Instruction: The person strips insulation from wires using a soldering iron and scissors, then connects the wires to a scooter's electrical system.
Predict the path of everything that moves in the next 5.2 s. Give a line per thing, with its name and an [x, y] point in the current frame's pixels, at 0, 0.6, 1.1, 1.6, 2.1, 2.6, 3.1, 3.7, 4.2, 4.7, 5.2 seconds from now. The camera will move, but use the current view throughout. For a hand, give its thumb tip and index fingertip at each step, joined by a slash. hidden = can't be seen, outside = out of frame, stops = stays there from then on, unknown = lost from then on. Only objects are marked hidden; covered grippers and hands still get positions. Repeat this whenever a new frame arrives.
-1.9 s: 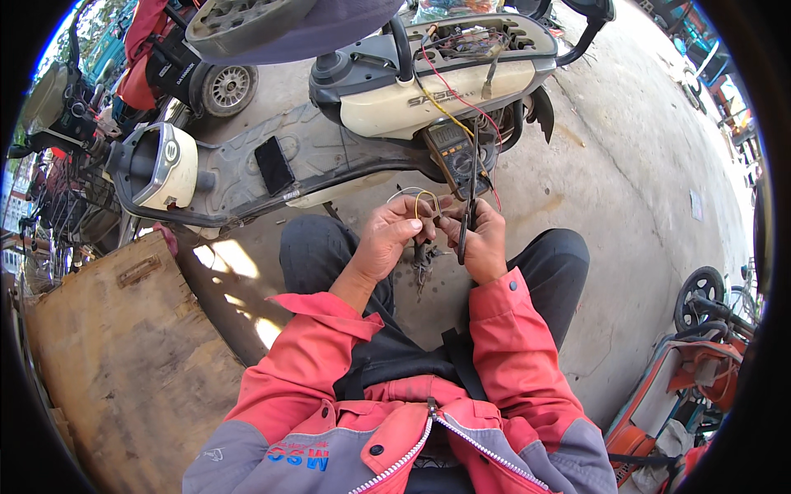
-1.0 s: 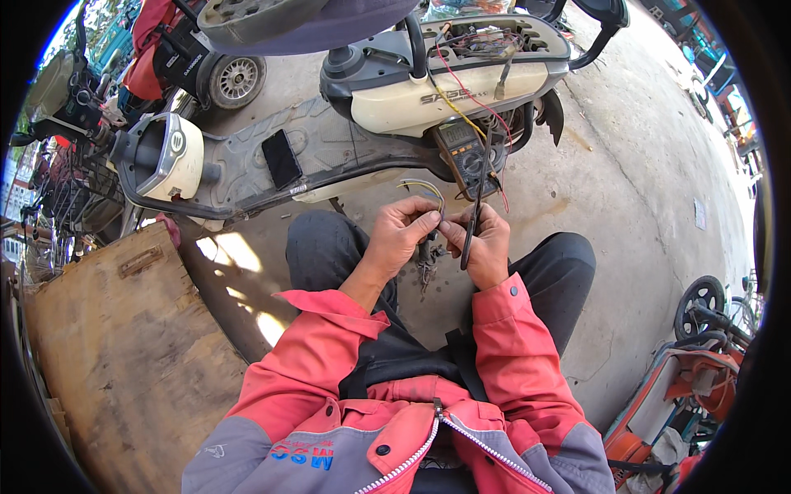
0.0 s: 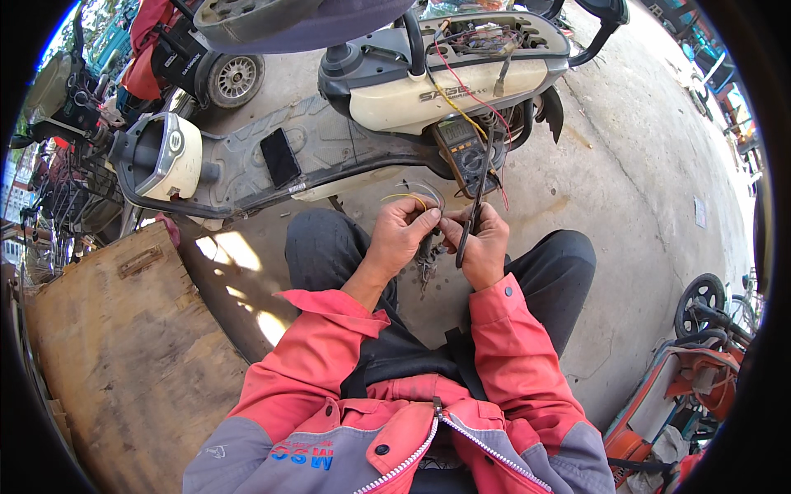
large black-handled scissors: [475, 207] [478, 207] [481, 206] [490, 202] [499, 192] [503, 194] [501, 197] [481, 208] [476, 209] [493, 203] [484, 206]
black cable with colored wires: [438, 215] [439, 216] [439, 215] [439, 214] [438, 215] [438, 217] [437, 217] [446, 226] [441, 228] [442, 231] [444, 225]
left hand: [437, 210]/[441, 208] [436, 208]/[440, 208] [435, 210]/[438, 212] [434, 209]/[436, 213] [428, 206]/[433, 209] [424, 204]/[426, 204] [418, 208]/[402, 195] [446, 213]/[445, 207] [437, 213]/[442, 212] [444, 228]/[447, 226] [442, 224]/[443, 224]
right hand: [444, 218]/[457, 219] [449, 216]/[461, 217] [450, 217]/[463, 217] [455, 213]/[469, 215] [461, 211]/[471, 214] [467, 210]/[475, 211] [464, 212]/[475, 214] [451, 218]/[462, 220] [450, 216]/[459, 216] [460, 217]/[472, 213] [455, 220]/[467, 215]

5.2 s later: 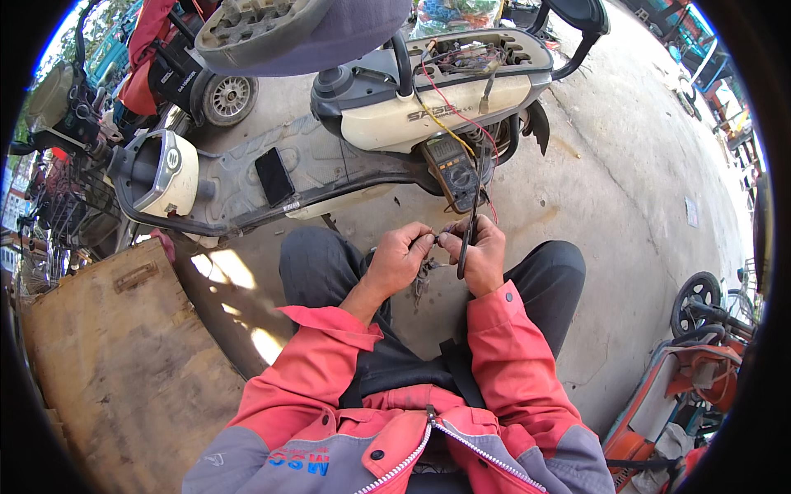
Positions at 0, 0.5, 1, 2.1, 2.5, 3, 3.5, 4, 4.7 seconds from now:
large black-handled scissors: [472, 220] [473, 219] [497, 209] [442, 248] [444, 249] [452, 256] [467, 250] [473, 227] [476, 224]
black cable with colored wires: [434, 240] [435, 240] [423, 227] [420, 230] [422, 233] [423, 234] [426, 233] [429, 247] [431, 245]
right hand: [445, 235]/[455, 230] [445, 233]/[458, 230] [464, 223]/[469, 227] [442, 273]/[443, 279] [443, 269]/[448, 283] [446, 273]/[450, 287] [451, 263]/[461, 269] [446, 240]/[455, 232] [448, 233]/[460, 227]

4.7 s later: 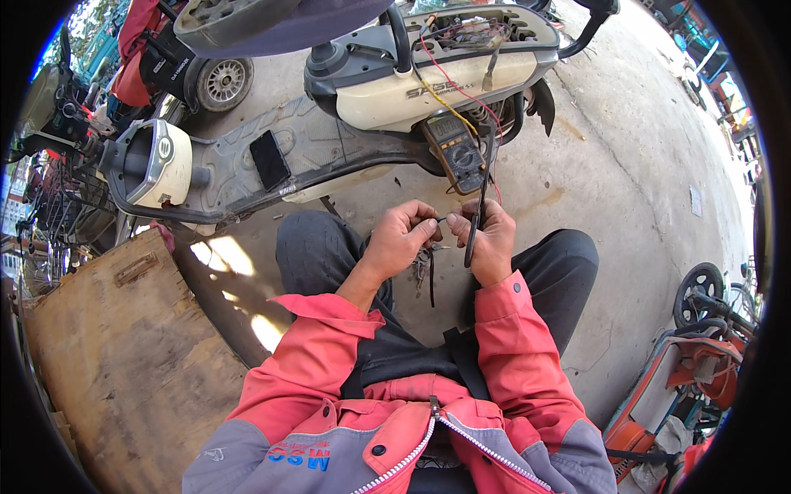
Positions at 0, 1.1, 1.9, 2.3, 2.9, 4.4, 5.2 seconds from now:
large black-handled scissors: [480, 206] [473, 220] [441, 232] [441, 232] [441, 232] [438, 233] [441, 227]
black cable with colored wires: [433, 228] [418, 223] [418, 225] [417, 225] [414, 225] [410, 213] [406, 214]
left hand: [434, 222]/[437, 220] [416, 204]/[416, 200] [417, 205]/[417, 202] [416, 205]/[416, 201] [408, 199]/[409, 195] [430, 209]/[414, 206] [431, 208]/[410, 210]
right hand: [451, 216]/[463, 209] [448, 225]/[460, 229] [428, 253]/[458, 249] [429, 252]/[459, 250] [427, 253]/[458, 251] [425, 250]/[444, 255] [426, 240]/[444, 251]

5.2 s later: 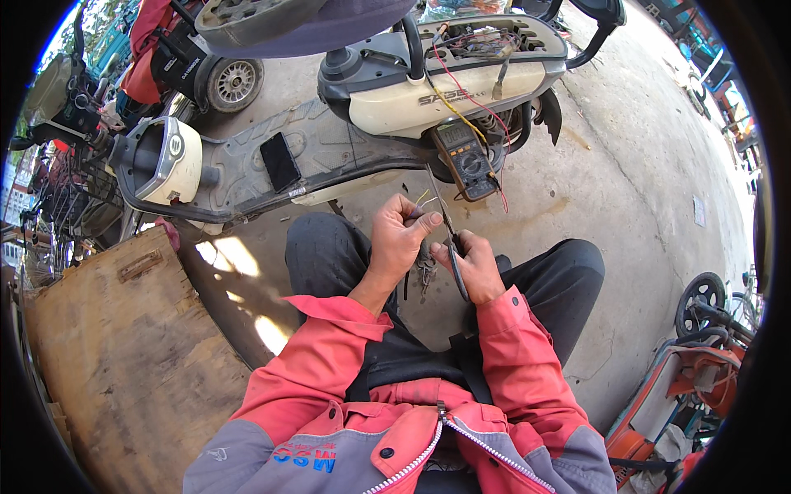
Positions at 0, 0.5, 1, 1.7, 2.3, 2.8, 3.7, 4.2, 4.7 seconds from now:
large black-handled scissors: [450, 232] [469, 230] [442, 240] [445, 240] [445, 239] [445, 240] [443, 240] [476, 229] [447, 236]
left hand: [440, 214]/[420, 215] [420, 204]/[421, 203] [415, 203]/[415, 200] [423, 204]/[426, 204] [422, 203]/[425, 205] [423, 205]/[425, 205] [437, 214]/[420, 210] [436, 210]/[421, 204] [422, 206]/[419, 202]
right hand: [435, 245]/[452, 256] [447, 237]/[452, 246] [430, 261]/[452, 262] [433, 258]/[459, 256] [432, 257]/[460, 257] [431, 256]/[459, 259] [431, 258]/[454, 260] [454, 233]/[466, 244] [436, 258]/[461, 250]

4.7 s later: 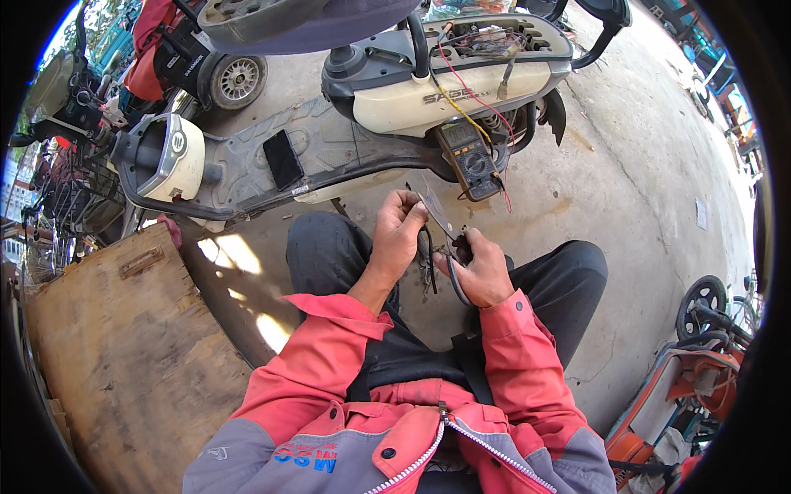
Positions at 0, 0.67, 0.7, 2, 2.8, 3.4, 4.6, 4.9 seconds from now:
large black-handled scissors: [450, 236] [453, 235] [453, 235] [453, 236] [452, 235] [451, 235] [649, 241] hidden
left hand: [425, 205]/[422, 202] [432, 211]/[431, 209] [431, 210]/[430, 208] [429, 209]/[430, 206] [447, 216]/[429, 212] [446, 216]/[428, 212] [420, 202]/[421, 199] [421, 200]/[422, 198]
right hand: [438, 258]/[464, 250] [445, 255]/[471, 252] [445, 255]/[471, 252] [445, 256]/[468, 253] [446, 255]/[466, 252] [447, 255]/[465, 251] [641, 227]/[625, 234] [577, 288]/[575, 299]

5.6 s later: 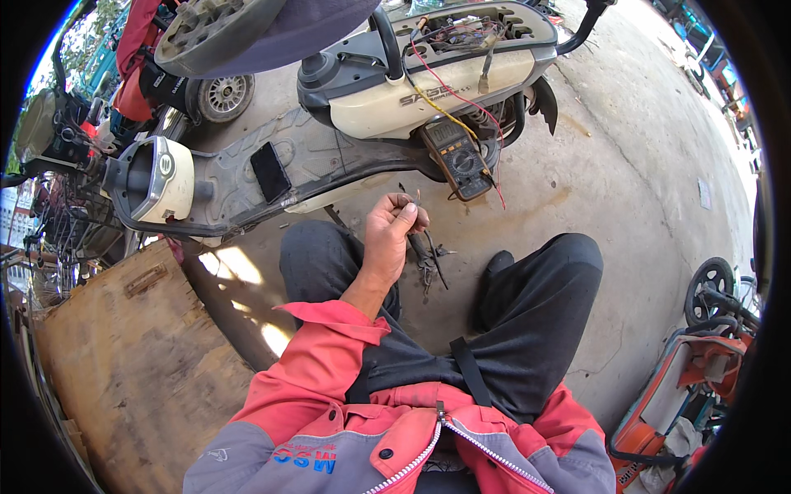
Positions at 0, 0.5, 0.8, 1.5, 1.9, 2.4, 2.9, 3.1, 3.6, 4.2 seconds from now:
black cable with colored wires: [424, 228] [425, 233] [430, 240] [441, 232] [442, 228] [436, 234] stops
left hand: [412, 206]/[410, 203] [421, 213]/[419, 208] [429, 222]/[429, 219] [441, 230]/[440, 214] [440, 228]/[443, 224] stops
right hand: [544, 321]/[544, 330] [577, 190]/[570, 182] [454, 225]/[447, 190] [455, 224]/[454, 211] [451, 223]/[453, 213] [448, 223]/[448, 218] [451, 223]/[448, 225] [454, 219]/[450, 222] [451, 231]/[449, 218] [449, 221]/[450, 242]

